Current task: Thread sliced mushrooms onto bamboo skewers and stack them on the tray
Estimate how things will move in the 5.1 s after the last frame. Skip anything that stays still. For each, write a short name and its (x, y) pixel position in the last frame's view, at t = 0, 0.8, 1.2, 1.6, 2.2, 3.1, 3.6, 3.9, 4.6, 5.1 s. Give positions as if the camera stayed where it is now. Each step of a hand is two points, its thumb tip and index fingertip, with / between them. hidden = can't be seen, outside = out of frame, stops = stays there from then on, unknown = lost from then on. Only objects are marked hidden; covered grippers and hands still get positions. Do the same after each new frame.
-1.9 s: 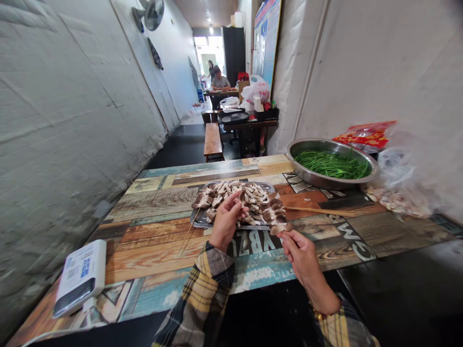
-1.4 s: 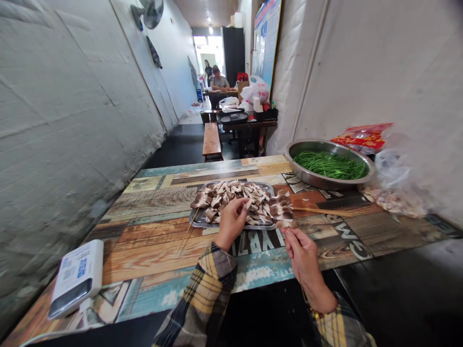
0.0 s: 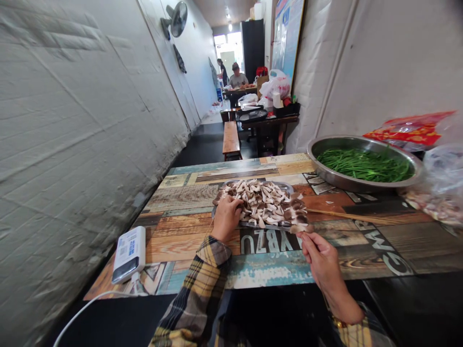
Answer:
bamboo skewer full of mushroom slices: (297, 220) (285, 229) (282, 230) stops
mushroom slice: (238, 203) (259, 204) (263, 205) (262, 206) (265, 208) stops
left hand: (239, 209)/(244, 204) (259, 203)/(259, 201) (262, 206)/(261, 202) (263, 207)/(263, 206) (267, 210)/(266, 209) (266, 209)/(266, 208) (265, 208)/(265, 208) (266, 209)/(265, 209) (267, 212)/(265, 214) (264, 207)/(266, 210)
right hand: (302, 236)/(296, 236) (293, 241)/(288, 248) (291, 243)/(286, 249) (291, 244)/(288, 251) (290, 244)/(289, 251) (293, 243)/(292, 250) (292, 243)/(291, 251) stops

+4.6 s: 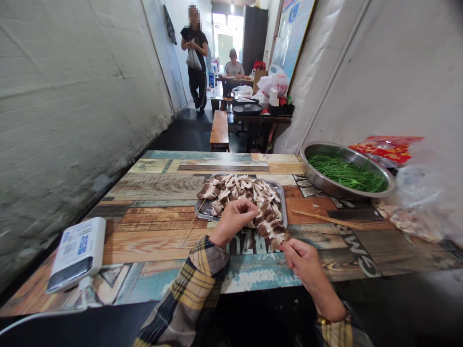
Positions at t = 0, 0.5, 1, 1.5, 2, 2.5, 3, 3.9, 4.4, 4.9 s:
bamboo skewer full of mushroom slices: (273, 230) (272, 230) (270, 227) (264, 221) (261, 226) (268, 212) (248, 219) (253, 222) (263, 218) (263, 218)
bamboo skewer full of mushroom slices: (207, 194) (207, 194) (207, 194) (207, 194) (207, 194) (207, 194) (207, 194) (207, 194) (208, 192) (215, 189)
left hand: (261, 212)/(258, 214) (259, 207)/(260, 210) (260, 206)/(259, 208) (254, 205)/(253, 207) (252, 207)/(250, 213) (242, 196)/(249, 194) (236, 196)/(240, 193) (234, 200)/(236, 196) (202, 207)/(201, 212) (210, 207)/(210, 215)
right hand: (283, 245)/(279, 253) (282, 243)/(279, 252) (274, 242)/(269, 246) (275, 239)/(267, 239) (271, 242)/(266, 243) (274, 229)/(268, 230) (253, 232)/(249, 234) (257, 237)/(254, 238) (269, 235)/(261, 235) (270, 237)/(259, 237)

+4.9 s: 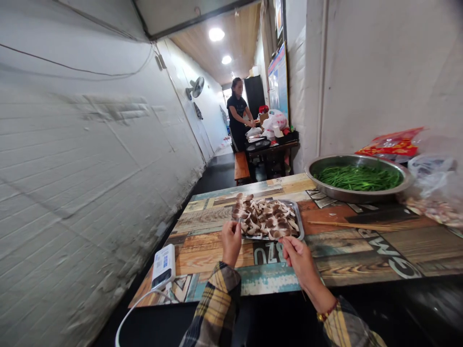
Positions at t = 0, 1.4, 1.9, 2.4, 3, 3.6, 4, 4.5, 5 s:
bamboo skewer full of mushroom slices: (276, 226) (274, 220) (257, 223) (247, 224) (236, 218) (228, 205) (232, 207) (237, 208) (241, 215)
bamboo skewer full of mushroom slices: (241, 211) (252, 220) (247, 224) (241, 223) (230, 216) (223, 206) (227, 207) (231, 208) (235, 214)
left hand: (239, 224)/(240, 230) (256, 234)/(257, 240) (256, 238)/(257, 244) (248, 240)/(250, 243) (236, 236)/(238, 240) (228, 214)/(229, 222) unknown
right hand: (282, 239)/(278, 243) (275, 232)/(271, 235) (257, 235)/(255, 238) (245, 236)/(245, 238) (230, 228)/(228, 232) (246, 205)/(244, 207) (239, 219)/(241, 211) (253, 223)/(252, 220) (245, 235)/(243, 231)

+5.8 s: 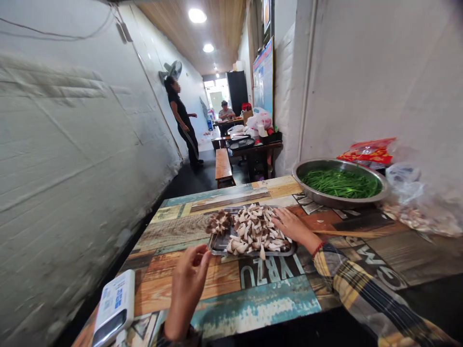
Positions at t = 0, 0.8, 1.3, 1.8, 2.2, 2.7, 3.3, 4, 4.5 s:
thin bamboo skewer: hidden hidden hidden hidden hidden (344, 237) (342, 239) (349, 249) (340, 257)
left hand: (210, 253)/(208, 249) (243, 229)/(239, 219) (235, 227)/(234, 219) (240, 257)/(237, 243) (257, 239)/(256, 230) (261, 255)/(260, 232) (267, 234)/(267, 219) (279, 245)/(281, 241) (279, 260)/(279, 270)
right hand: (274, 222)/(271, 212) (259, 206)/(254, 205) (274, 203)/(268, 199) (323, 231)/(317, 220) (331, 233)/(325, 232) (329, 235)/(324, 232) (328, 236)/(326, 237) (318, 243)/(319, 250) (313, 257)/(318, 263)

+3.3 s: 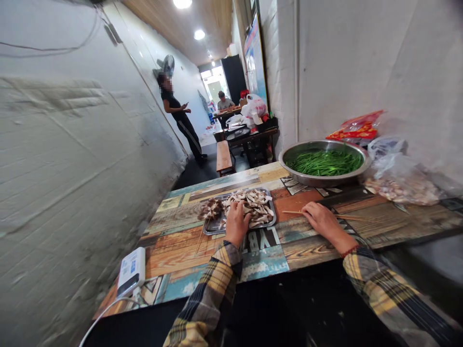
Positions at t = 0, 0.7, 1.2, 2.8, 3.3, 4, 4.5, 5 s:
thin bamboo skewer: (318, 215) (315, 222) (307, 229) (282, 264) (282, 266) (282, 263) (278, 259) (278, 260)
brown-capped mushroom slice: hidden hidden hidden hidden (233, 215) (246, 209) (257, 213) (257, 212)
left hand: (249, 214)/(248, 201) (254, 221)/(257, 218) (252, 233)/(253, 241) (233, 217)/(235, 217) (238, 219)/(237, 223) (248, 209)/(249, 204) (252, 212)/(255, 213) (254, 214)/(254, 214)
right hand: (305, 213)/(305, 214) (289, 218)/(292, 225) (284, 230)/(290, 235) (265, 227)/(261, 224) (264, 231)/(260, 228) (267, 233)/(261, 227) stops

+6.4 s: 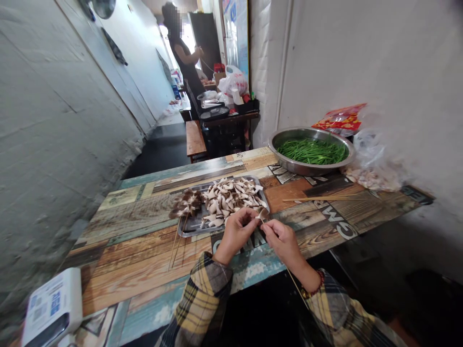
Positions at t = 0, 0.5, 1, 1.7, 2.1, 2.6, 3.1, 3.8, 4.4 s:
brown-capped mushroom slice: (263, 215) (260, 217) (264, 220) (269, 218) (268, 218) (266, 221) (261, 225) stops
mushroom slice: hidden hidden hidden hidden (236, 210) (234, 207) (237, 210) (247, 213) (249, 214)
left hand: (261, 220)/(259, 219) (257, 215)/(259, 221) (261, 220)/(262, 226) (229, 210)/(234, 209) (233, 214)/(237, 215) (237, 208)/(237, 204) (240, 210)/(235, 204) (246, 212)/(245, 210) (246, 212)/(246, 211)
right hand: (264, 225)/(263, 235) (262, 230)/(259, 234) (265, 230)/(261, 234) (266, 226)/(263, 227) (266, 227)/(262, 229) (263, 229)/(259, 232) (259, 235)/(256, 237) (260, 231)/(254, 231) (260, 231)/(255, 233)

